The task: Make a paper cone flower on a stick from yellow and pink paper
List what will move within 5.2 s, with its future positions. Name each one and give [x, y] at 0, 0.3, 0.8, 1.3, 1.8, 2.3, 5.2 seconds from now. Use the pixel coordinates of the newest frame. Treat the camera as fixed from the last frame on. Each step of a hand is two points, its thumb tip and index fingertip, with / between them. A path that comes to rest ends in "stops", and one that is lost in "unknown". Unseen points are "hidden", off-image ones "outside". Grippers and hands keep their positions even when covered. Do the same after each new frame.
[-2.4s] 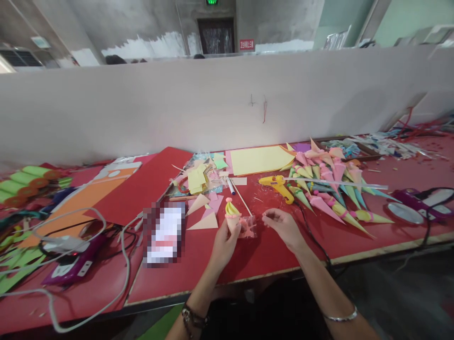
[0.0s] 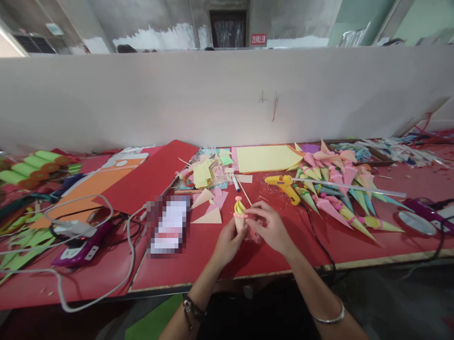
paper cone with yellow swirl and pink tip: [239, 214] [241, 215] [242, 217] [244, 220] [245, 233] [254, 225] [330, 167]
left hand: [247, 224]/[248, 226] [248, 225]/[249, 227] [249, 228]/[250, 232] [250, 229]/[251, 234] [251, 234]/[251, 225] [255, 238]/[255, 242] [254, 236]/[253, 249]
right hand: [247, 219]/[242, 215] [248, 217]/[245, 217] [249, 220]/[247, 221] [251, 224]/[248, 207] [248, 245]/[243, 224] [250, 242]/[245, 228] [325, 176]/[318, 175]

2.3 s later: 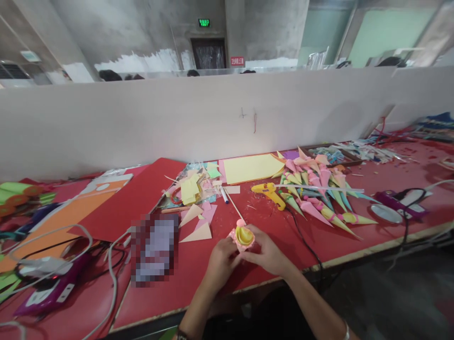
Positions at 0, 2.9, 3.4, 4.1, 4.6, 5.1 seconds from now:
paper cone with yellow swirl and pink tip: [244, 237] [309, 172] [306, 167] [298, 158] [297, 152] [297, 154]
right hand: [240, 254]/[235, 241] [306, 181]/[300, 180] [305, 180]/[305, 175] [301, 162]/[299, 160] [303, 147]/[299, 149] [313, 149]/[307, 149]

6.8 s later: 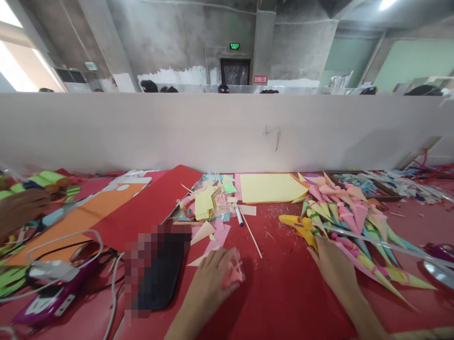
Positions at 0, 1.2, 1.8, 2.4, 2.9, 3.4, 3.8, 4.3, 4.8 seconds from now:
small clear bag of pink pieces: [233, 271] [209, 248] stops
large yellow paper sheet: [272, 188] [272, 188] [271, 186] [267, 178] [252, 191] [273, 308] [276, 314] [248, 325] [249, 329]
right hand: [311, 243]/[314, 245] [308, 243]/[309, 234] [308, 244]/[308, 236] [309, 242]/[308, 238] [309, 244]/[312, 235] unknown

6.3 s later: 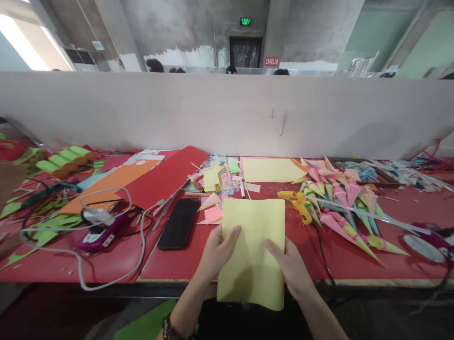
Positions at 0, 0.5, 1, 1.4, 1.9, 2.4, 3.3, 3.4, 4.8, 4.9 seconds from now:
large yellow paper sheet: [252, 252] [252, 255] [256, 264] [258, 264] stops
left hand: [241, 226]/[243, 227] [240, 226]/[244, 225] [243, 230]/[246, 229] [243, 237]/[249, 240] [245, 243]/[247, 249] [248, 243]/[247, 258] [250, 247]/[251, 240] [250, 247]/[251, 240] [247, 253]/[251, 252] [245, 249]/[249, 254]
right hand: [266, 240]/[261, 231] [266, 241]/[261, 232] [275, 230]/[268, 223] [278, 232]/[272, 227] [279, 235]/[272, 229] [279, 234]/[272, 228] [279, 235]/[272, 235] [279, 235]/[272, 235] [280, 240]/[273, 238] [279, 241]/[273, 239]

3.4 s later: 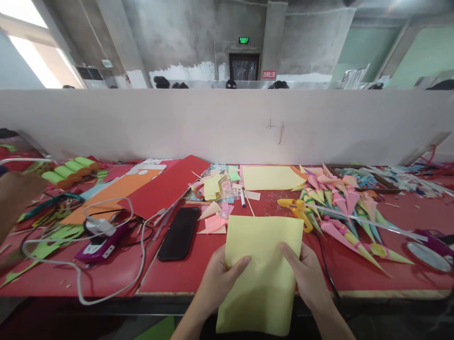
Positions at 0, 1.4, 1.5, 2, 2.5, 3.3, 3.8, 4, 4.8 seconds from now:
large yellow paper sheet: [260, 274] [260, 276] [261, 275] [240, 296] [248, 269] [246, 250] [251, 253] [252, 251] [256, 248]
left hand: [251, 256]/[252, 248] [248, 262]/[252, 262] [246, 259]/[250, 263] [241, 270]/[218, 285] [240, 241]/[227, 251] [270, 269]/[279, 252] [252, 281]/[262, 259] [245, 274]/[251, 248] [228, 265]/[222, 241]
right hand: [280, 243]/[273, 243] [280, 249]/[274, 247] [280, 250]/[274, 248] [279, 252]/[278, 232] [277, 240]/[283, 255] [280, 237]/[281, 242] [282, 238]/[284, 244] [282, 237]/[284, 246] [284, 241]/[287, 228]

